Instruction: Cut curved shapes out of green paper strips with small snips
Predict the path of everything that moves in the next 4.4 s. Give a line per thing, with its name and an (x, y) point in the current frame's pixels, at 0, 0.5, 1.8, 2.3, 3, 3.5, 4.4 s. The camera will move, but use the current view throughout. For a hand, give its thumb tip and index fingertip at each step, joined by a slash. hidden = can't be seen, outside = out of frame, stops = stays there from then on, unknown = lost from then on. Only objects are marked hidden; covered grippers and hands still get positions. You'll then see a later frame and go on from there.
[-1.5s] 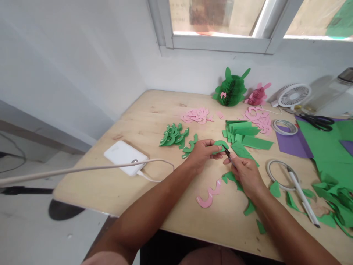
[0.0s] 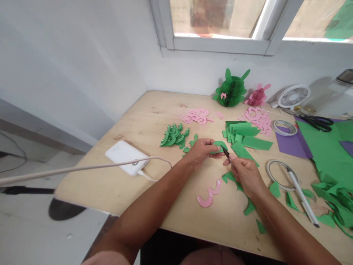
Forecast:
small thread snips: (228, 155) (227, 155) (225, 158) (225, 158) (225, 156) (240, 151) (245, 148)
green wavy paper cutout: (219, 143) (218, 144) (216, 149) (217, 149) (217, 146) (222, 148) (223, 151)
left hand: (225, 149)/(218, 149) (223, 150)/(216, 150) (219, 155)/(215, 154) (219, 156)/(216, 155) (220, 155)/(215, 153) (225, 156)/(218, 156) (225, 149)/(224, 156)
right hand: (229, 154)/(225, 167) (227, 156)/(224, 168) (225, 158)/(222, 170) (225, 158)/(222, 170) (227, 157)/(223, 169) (231, 153)/(230, 156) (234, 152)/(238, 158)

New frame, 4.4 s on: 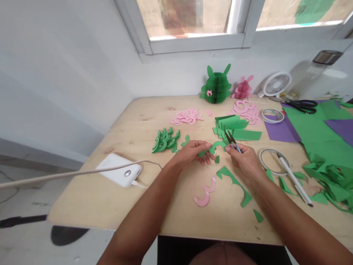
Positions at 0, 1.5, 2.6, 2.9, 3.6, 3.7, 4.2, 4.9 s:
small thread snips: (233, 141) (246, 135) (249, 135) (250, 136) (252, 136) (255, 135) (325, 154) outside
left hand: (214, 146)/(215, 152) (212, 149)/(210, 154) (222, 191)/(223, 178) (253, 208)/(242, 182) (227, 205)/(232, 196) (220, 204)/(226, 195) (219, 186)/(220, 179) (223, 156)/(221, 159)
right hand: (223, 147)/(229, 152) (237, 139)/(235, 142) (240, 139)/(238, 142) (241, 140)/(239, 143) (243, 140)/(240, 143) (245, 139)/(242, 142) (296, 154)/(292, 157) outside/(347, 214)

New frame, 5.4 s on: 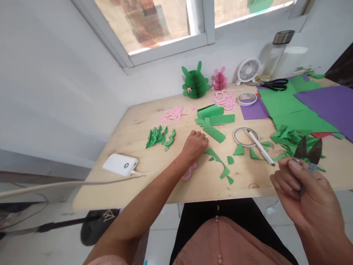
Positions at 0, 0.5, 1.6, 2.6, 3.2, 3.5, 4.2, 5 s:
small thread snips: (306, 161) (317, 168) (336, 172) outside (339, 169) (338, 170) stops
small green triangular scrap: (230, 180) (230, 180) (230, 180) hidden (231, 178) (236, 173) hidden hidden
left hand: (203, 142)/(204, 145) (211, 160)/(214, 159) (230, 150)/(230, 155) (272, 139)/(270, 143) (228, 177)/(228, 162) (226, 170)/(227, 169) (230, 173)/(234, 176) (248, 158)/(250, 160)
right hand: (285, 160)/(283, 166) (295, 165)/(291, 169) (311, 170)/(304, 173) (333, 169)/(327, 173) (317, 167)/(315, 170) (318, 169)/(316, 172) (313, 168)/(309, 171) (316, 169)/(310, 171)

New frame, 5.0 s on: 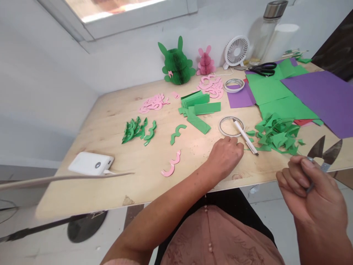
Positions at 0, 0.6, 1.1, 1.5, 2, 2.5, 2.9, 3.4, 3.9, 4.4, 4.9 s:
small thread snips: (319, 162) (318, 162) (329, 164) (313, 158) (285, 156) (268, 157) (256, 155) (251, 156) (241, 155) stops
green wavy paper cutout: (176, 132) (176, 132) (176, 132) (176, 132) (176, 132) (176, 132) (178, 131) (184, 141) (184, 145) stops
pink wavy paper template: (172, 166) (172, 166) (172, 166) (172, 166) (175, 159) (157, 149) (156, 154) stops
green rectangular paper strip: (199, 124) (199, 124) (199, 124) (199, 124) (199, 124) (199, 124) (199, 124) (199, 124) (200, 124) (204, 127) (207, 129)
left hand: (234, 150)/(235, 151) (223, 149)/(226, 151) (255, 132)/(261, 135) (225, 164)/(227, 167) (170, 172)/(174, 164) (156, 159)/(159, 159) (175, 148)/(175, 140) (184, 163)/(182, 152) (187, 123)/(189, 114) (187, 123)/(191, 115) (189, 123)/(194, 113)
right hand: (299, 159)/(293, 161) (298, 158)/(293, 162) (305, 160)/(300, 162) (291, 156)/(290, 161) (265, 155)/(266, 160) (252, 155)/(250, 160) (241, 155)/(238, 158) (238, 157)/(234, 159) (231, 158)/(228, 160) stops

